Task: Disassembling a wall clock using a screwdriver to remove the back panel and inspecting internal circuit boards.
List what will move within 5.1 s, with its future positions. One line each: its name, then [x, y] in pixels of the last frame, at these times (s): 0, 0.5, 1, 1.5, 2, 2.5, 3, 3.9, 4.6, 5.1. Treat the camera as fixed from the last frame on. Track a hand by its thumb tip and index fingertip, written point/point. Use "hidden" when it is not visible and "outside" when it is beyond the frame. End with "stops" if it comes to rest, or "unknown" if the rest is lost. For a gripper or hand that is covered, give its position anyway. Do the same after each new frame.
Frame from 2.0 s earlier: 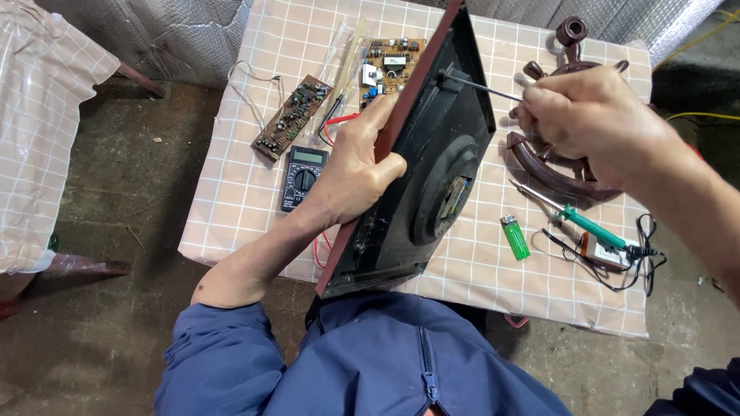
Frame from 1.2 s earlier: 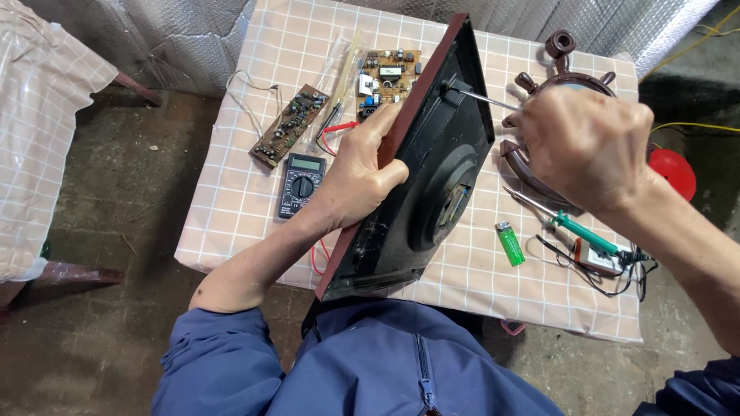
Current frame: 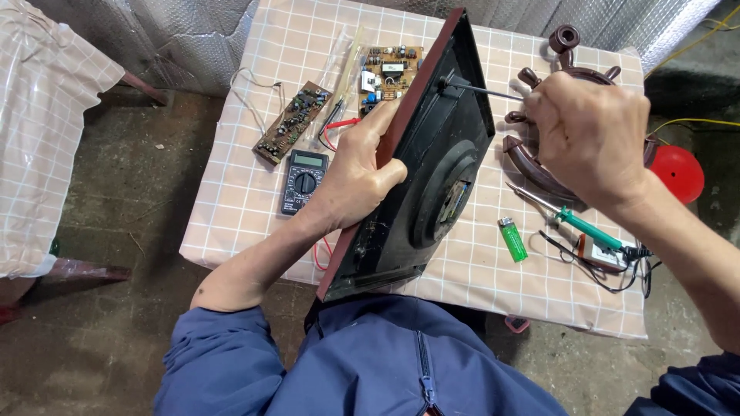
rectangular wall clock with red-brown frame and black back: [412, 164] [410, 163] [415, 160] [413, 156] [423, 155] [422, 154] [428, 153] [431, 155] [434, 155] [428, 153]
red-handled screwdriver: [524, 101] [531, 102] [533, 101] [530, 107] [543, 103] [535, 110] [543, 103] [548, 103] [553, 103] [531, 101]
left hand: [397, 165]/[428, 102] [398, 162]/[428, 100] [403, 160]/[433, 97] [402, 155]/[433, 91] [412, 156]/[446, 103] [411, 149]/[441, 93] [418, 147]/[449, 91] [420, 147]/[448, 87] [427, 151]/[464, 92] [414, 150]/[449, 90]
right hand: [533, 87]/[548, 120] [541, 109]/[548, 103] [550, 86]/[556, 124] [538, 111]/[549, 103] [558, 97]/[566, 109] [538, 112]/[551, 102] [576, 108]/[560, 127] [584, 93]/[572, 112] [565, 93]/[577, 120] [540, 100]/[544, 102]

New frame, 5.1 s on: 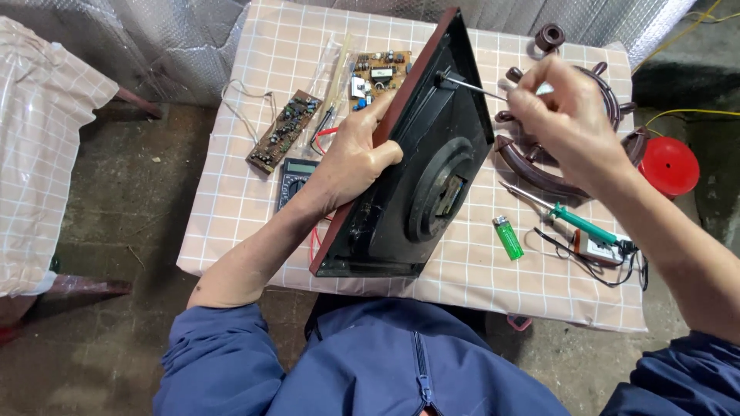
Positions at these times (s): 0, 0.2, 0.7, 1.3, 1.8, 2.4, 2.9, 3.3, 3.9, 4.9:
rectangular wall clock with red-brown frame and black back: [409, 156] [413, 154] [423, 159] [422, 161] [427, 161] [429, 160] [426, 160] [425, 159] [424, 157] [435, 156]
red-handled screwdriver: [510, 99] [517, 100] [531, 98] [543, 107] [549, 107] [552, 110] [535, 122] [555, 99] [536, 107] [548, 107]
left hand: [396, 153]/[427, 92] [398, 152]/[431, 96] [412, 154]/[443, 92] [415, 158]/[447, 94] [422, 156]/[459, 101] [423, 157]/[462, 100] [417, 156]/[455, 100] [419, 153]/[458, 105] [420, 148]/[453, 93] [427, 148]/[466, 96]
right hand: [519, 98]/[523, 100] [533, 101]/[530, 106] [534, 90]/[540, 115] [542, 113]/[548, 99] [577, 105]/[568, 99] [590, 99]/[568, 110] [545, 113]/[536, 136] [589, 84]/[570, 94] [544, 107]/[555, 100] [558, 109]/[568, 103]

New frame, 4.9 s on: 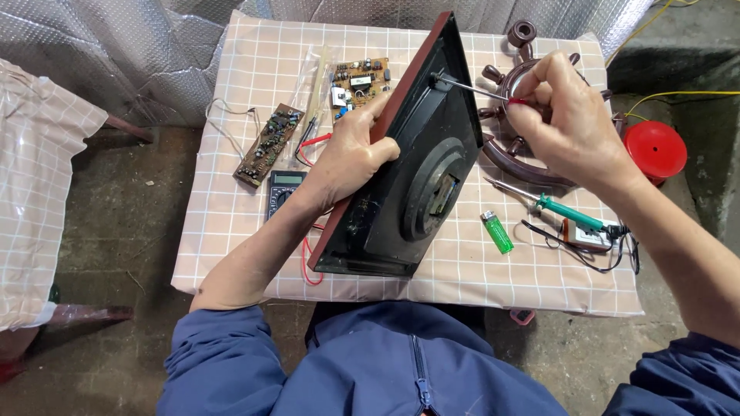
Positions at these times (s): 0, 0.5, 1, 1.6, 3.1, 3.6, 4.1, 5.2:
rectangular wall clock with red-brown frame and black back: [402, 156] [405, 156] [404, 154] [398, 153] [397, 155] [401, 155] [443, 158] [430, 154]
red-handled screwdriver: [510, 101] [510, 91] [516, 97] [504, 95] [507, 91] [505, 95] [524, 42] hidden
left hand: [393, 149]/[427, 97] [394, 148]/[429, 96] [393, 149]/[427, 100] [385, 148]/[416, 95] [387, 145]/[418, 94] [389, 144]/[417, 91] [448, 143]/[466, 84] [404, 242]/[404, 231]
right hand: [519, 102]/[528, 96] [545, 93]/[525, 95] [526, 87]/[527, 100] [511, 83]/[515, 109] [511, 82]/[533, 97] [514, 97]/[519, 94] [530, 45]/[519, 64] [509, 46]/[507, 40]

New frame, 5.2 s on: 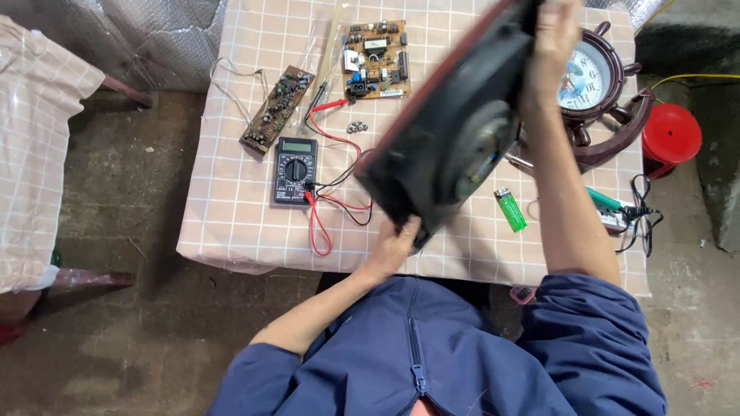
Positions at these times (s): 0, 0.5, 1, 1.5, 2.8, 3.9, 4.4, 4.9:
rectangular wall clock with red-brown frame and black back: [453, 125] [591, 203] [597, 255] [595, 266] [362, 154] [438, 190] [452, 166] [458, 170]
red-handled screwdriver: hidden [693, 86] [706, 160] [724, 176] [523, 224] [594, 209] [582, 225] [590, 239]
green lighter: [510, 209] [510, 209] [510, 209] [510, 209] [538, 217] [581, 233] stops
small round black speaker: hidden [366, 171] [366, 171] [350, 165] hidden [359, 163] hidden hidden
left hand: [419, 218]/[420, 207] [487, 293]/[493, 240] [419, 195]/[429, 171] [362, 179]/[368, 178] [322, 207]/[304, 190] [391, 195]/[386, 191] [396, 171]/[389, 176] [397, 172]/[392, 176]
right hand: [552, 6]/outside [687, 129]/[664, 95] [721, 172]/[705, 162] [730, 189]/[711, 181] [531, 224]/[548, 231] [598, 199]/[609, 185] [571, 215]/[552, 209] [564, 220]/[555, 211]

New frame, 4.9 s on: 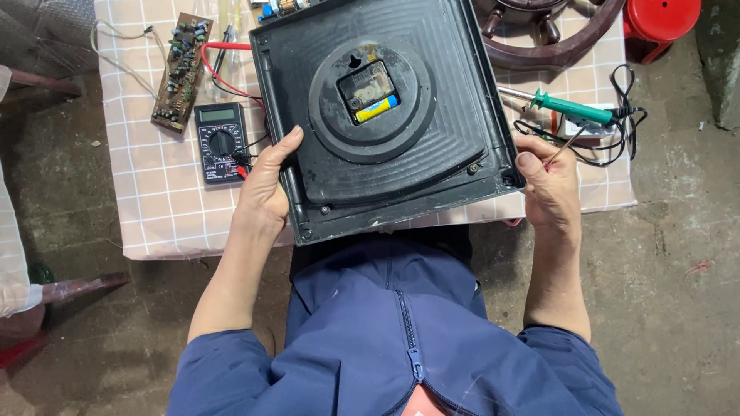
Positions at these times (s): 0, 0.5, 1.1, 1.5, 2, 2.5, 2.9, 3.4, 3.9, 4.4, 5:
rectangular wall clock with red-brown frame and black back: [382, 110] [381, 111] [358, 92] [350, 72] [326, 79] [349, 105] [341, 99] [326, 101] [294, 103] [253, 110] [252, 92]
red-handled screwdriver: [546, 163] [542, 160] [508, 159] [479, 159] [452, 178] [430, 178] [417, 171] [382, 161] [390, 144] [357, 152] [345, 130]
left hand: [307, 128]/[308, 132] [304, 122]/[313, 130] [258, 78]/[280, 79] [243, 128]/[305, 104] [339, 137]/[303, 103] [268, 46]/[271, 39] [278, 15]/outside outside/[283, 9] [270, 144]/[218, 32] [189, 199]/[166, 91] [205, 184]/[190, 63]
right hand: [514, 147]/[506, 136] [514, 138]/[504, 133] [476, 152]/[469, 149] [447, 153]/[441, 154] [421, 172]/[418, 173] [438, 186]/[432, 184] [430, 164]/[419, 161] [422, 137]/[381, 152] [397, 139]/[396, 142] [369, 135]/[360, 145] [349, 115]/[349, 126]

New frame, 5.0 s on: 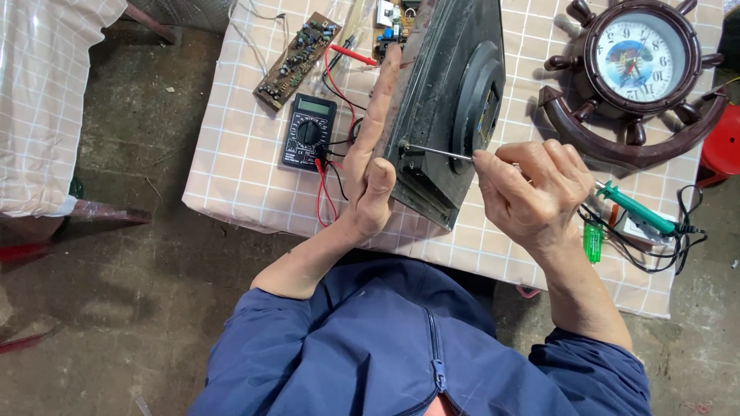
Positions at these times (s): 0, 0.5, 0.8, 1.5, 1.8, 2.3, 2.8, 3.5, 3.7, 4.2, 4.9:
rectangular wall clock with red-brown frame and black back: [445, 106] [440, 105] [440, 106] [442, 105] [440, 102] [439, 100] [436, 96] [431, 90] [427, 88] stops
red-handled screwdriver: [474, 159] [475, 158] [476, 158] [487, 161] [484, 170] [503, 153] [487, 164] [472, 157] [460, 158] [469, 151] [482, 156]
left hand: [383, 167]/[391, 65] [383, 169]/[387, 64] [382, 175]/[390, 73] [382, 171]/[395, 78] [381, 169]/[393, 79] [382, 167]/[392, 79] [384, 166]/[396, 80] [378, 156]/[392, 77] [368, 145]/[386, 73] [359, 144]/[379, 69] [369, 151]/[385, 77]
right hand: [484, 148]/[479, 157] [495, 147]/[479, 155] [497, 148]/[481, 153] [513, 146]/[493, 158] [501, 160]/[509, 176] [491, 155]/[512, 148] [497, 160]/[518, 179] [506, 146]/[507, 167] [461, 157]/[491, 172] [484, 143]/[483, 152] [495, 143]/[516, 171]

